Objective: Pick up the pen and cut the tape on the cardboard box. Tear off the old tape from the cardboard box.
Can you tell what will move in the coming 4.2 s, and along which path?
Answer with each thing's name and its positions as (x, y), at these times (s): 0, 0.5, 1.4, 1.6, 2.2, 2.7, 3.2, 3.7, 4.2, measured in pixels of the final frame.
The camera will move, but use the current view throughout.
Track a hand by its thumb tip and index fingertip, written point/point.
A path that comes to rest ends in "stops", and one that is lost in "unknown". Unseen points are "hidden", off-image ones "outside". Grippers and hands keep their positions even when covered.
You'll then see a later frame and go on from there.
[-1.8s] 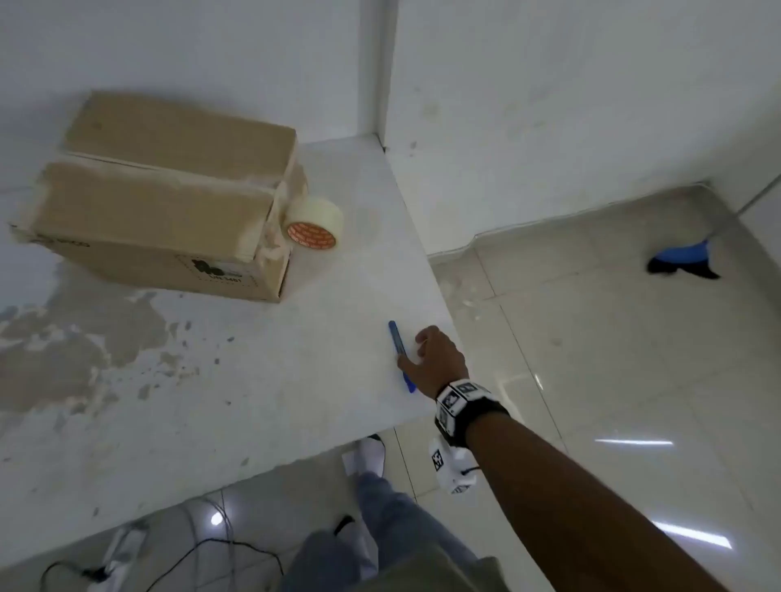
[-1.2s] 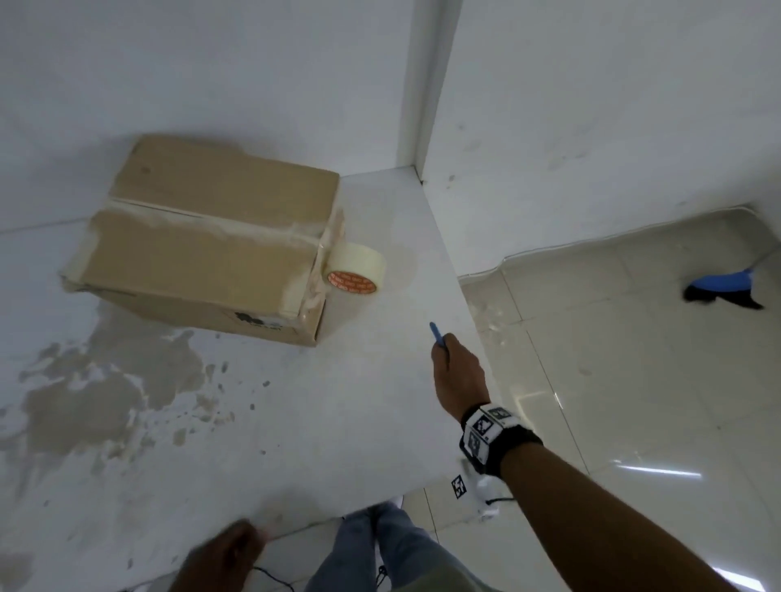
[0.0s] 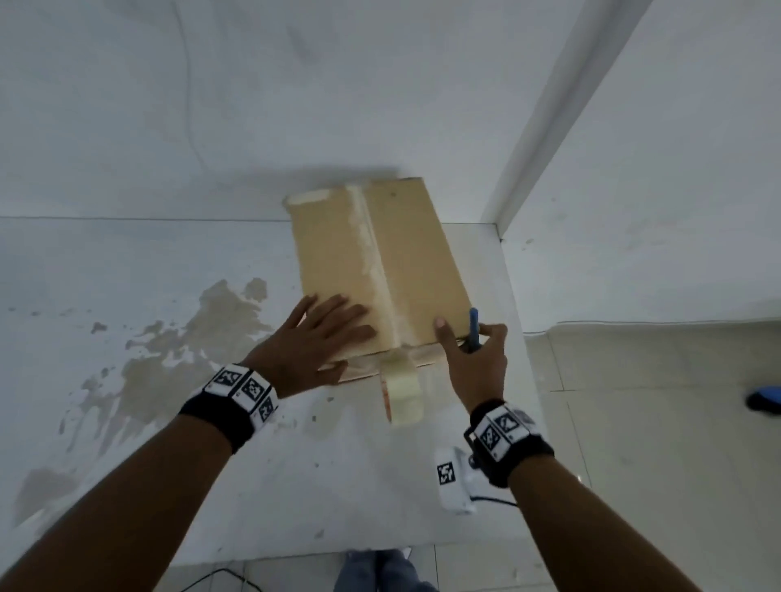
brown cardboard box: (376, 271) (393, 272) stops
roll of clear packing tape: (402, 393) (402, 393) (402, 393) (390, 397) (393, 400) (393, 401) (381, 421) (386, 432) (398, 429)
blue pen-style cutter: (473, 334) (456, 398) (425, 389) (435, 380) (433, 379) (430, 374) (434, 351) (492, 450) (486, 462)
left hand: (343, 367)/(366, 330) (345, 352)/(369, 308) (362, 350)/(357, 308) (375, 368)/(366, 382) (387, 375)/(389, 406) (386, 380)/(390, 411) (376, 399)/(391, 427) (381, 410)/(395, 438) (393, 405)/(407, 433)
right hand: (439, 318)/(471, 329) (459, 387)/(445, 373) (426, 393)/(433, 409) (440, 379)/(424, 360) (432, 365)/(417, 363) (444, 363)/(426, 365) (431, 348)/(449, 367) (494, 460)/(471, 446) (484, 461)/(488, 449)

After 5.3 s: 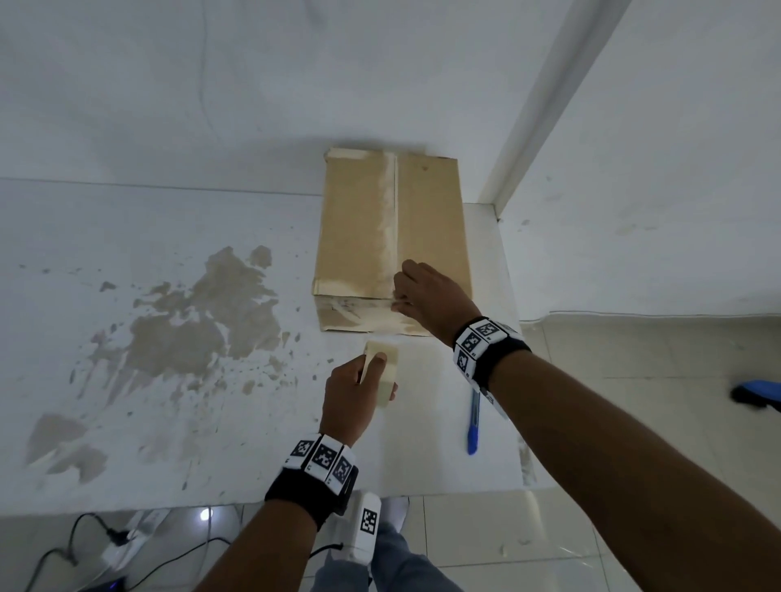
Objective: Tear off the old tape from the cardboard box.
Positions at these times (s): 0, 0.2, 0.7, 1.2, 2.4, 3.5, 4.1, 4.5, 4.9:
roll of clear packing tape: (381, 372) (383, 365) (377, 366) (381, 365) (382, 358) (381, 348) (382, 353) stops
left hand: (378, 355)/(389, 381) (380, 348)/(391, 370) (373, 348)/(385, 368) (378, 346)/(389, 369) (378, 340)/(389, 362) (380, 329)/(389, 352) (379, 335)/(388, 357) stops
right hand: (396, 308)/(405, 297) (394, 310)/(403, 292) (385, 302)/(408, 299) (381, 306)/(401, 292) (380, 308)/(399, 293) (404, 306)/(405, 296) (397, 311)/(405, 297) (387, 305)/(405, 296) (385, 303)/(402, 296)

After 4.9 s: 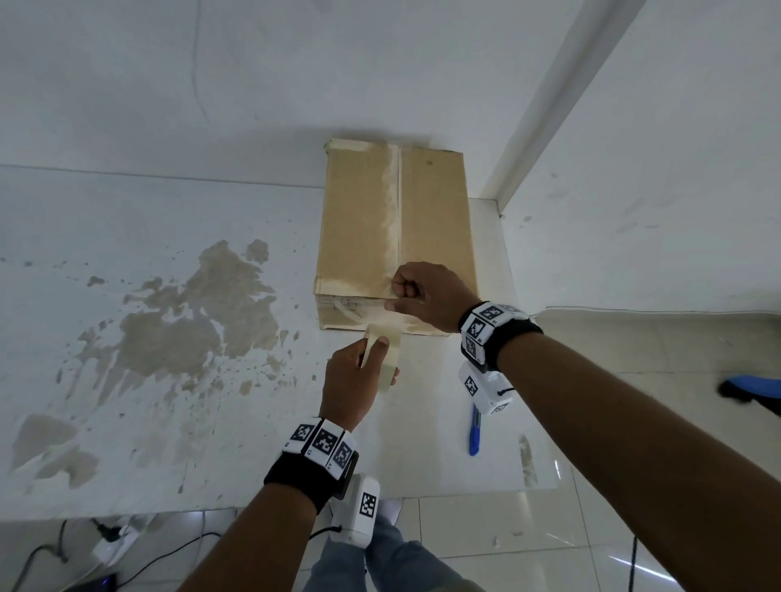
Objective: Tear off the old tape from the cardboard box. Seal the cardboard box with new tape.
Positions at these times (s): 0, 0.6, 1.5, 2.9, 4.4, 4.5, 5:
roll of clear packing tape: (383, 358) (384, 361) (380, 364) (404, 258) (399, 244) (400, 238) (396, 226)
left hand: (380, 338)/(390, 361) (381, 340)/(389, 367) (378, 344)/(387, 368) (409, 239)/(417, 271) (422, 226)/(391, 262) (423, 223)/(394, 256) (415, 214)/(385, 239)
right hand: (388, 303)/(407, 296) (381, 311)/(406, 297) (386, 308)/(406, 297) (425, 217)/(425, 200) (425, 230)/(422, 236) (427, 230)/(421, 234) (423, 219)/(423, 222)

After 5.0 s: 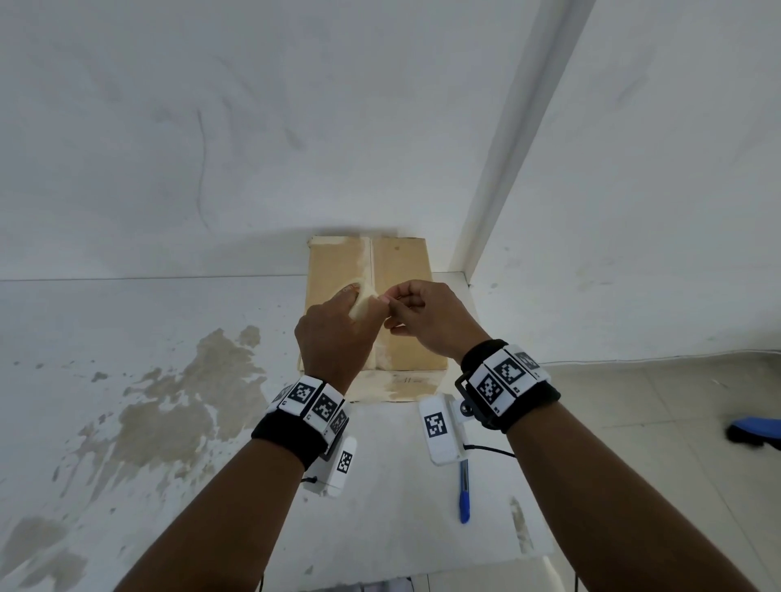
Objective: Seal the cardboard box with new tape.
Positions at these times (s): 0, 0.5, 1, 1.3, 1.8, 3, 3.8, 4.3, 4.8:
roll of clear packing tape: (361, 308) (359, 306) (355, 302) (363, 312) (366, 311) (357, 293) (350, 293) (361, 294) (368, 294)
left hand: (376, 297)/(354, 319) (380, 293)/(359, 315) (369, 295)/(352, 313) (379, 306)/(361, 321) (384, 312)/(370, 303) (378, 303)/(362, 282) (378, 301)/(362, 284) (369, 290)/(366, 293) (370, 281)/(367, 290)
right hand: (383, 300)/(385, 302) (383, 296)/(382, 303) (382, 292)/(383, 296) (393, 305)/(391, 309) (394, 303)/(397, 311) (384, 275)/(383, 291) (381, 271)/(377, 275) (386, 266)/(383, 271) (387, 266)/(379, 272)

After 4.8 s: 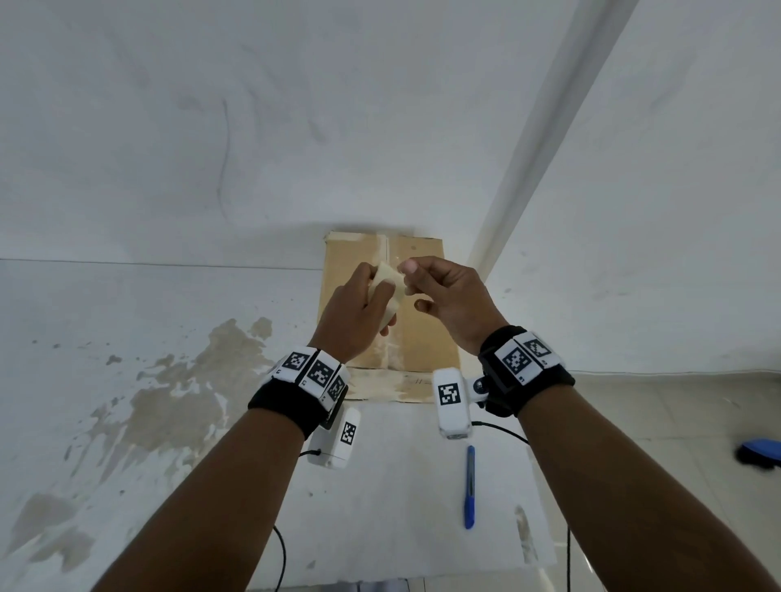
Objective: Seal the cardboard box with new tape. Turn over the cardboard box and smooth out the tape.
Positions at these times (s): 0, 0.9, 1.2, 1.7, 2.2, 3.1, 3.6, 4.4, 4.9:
roll of clear packing tape: (386, 293) (372, 276) (376, 275) (382, 284) (393, 306) (410, 308) (481, 329) (480, 364) (479, 384)
left hand: (388, 280)/(384, 289) (383, 270)/(375, 271) (379, 268)/(372, 269) (389, 282)/(382, 280) (393, 288)/(400, 295) (399, 285)/(409, 301) (418, 381)/(423, 396) unknown
right hand: (407, 266)/(398, 271) (386, 269)/(409, 262) (384, 265)/(407, 269) (389, 262)/(393, 261) (408, 256)/(408, 263) (429, 286)/(428, 288) (469, 334)/(505, 317) unknown

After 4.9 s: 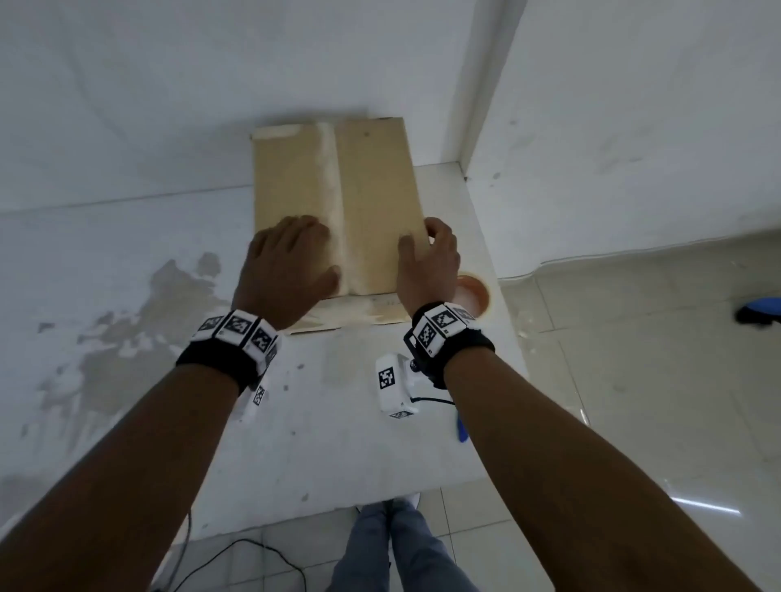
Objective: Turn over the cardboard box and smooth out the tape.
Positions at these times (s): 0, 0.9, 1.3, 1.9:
brown cardboard box: (339, 222) (290, 228) (306, 222) (317, 200)
left hand: (333, 276)/(322, 242) (293, 229)/(279, 204) (275, 238)/(248, 198) (288, 260)/(268, 217)
right hand: (407, 235)/(423, 225) (347, 211)/(354, 184) (336, 297)/(335, 236) (398, 248)/(395, 192)

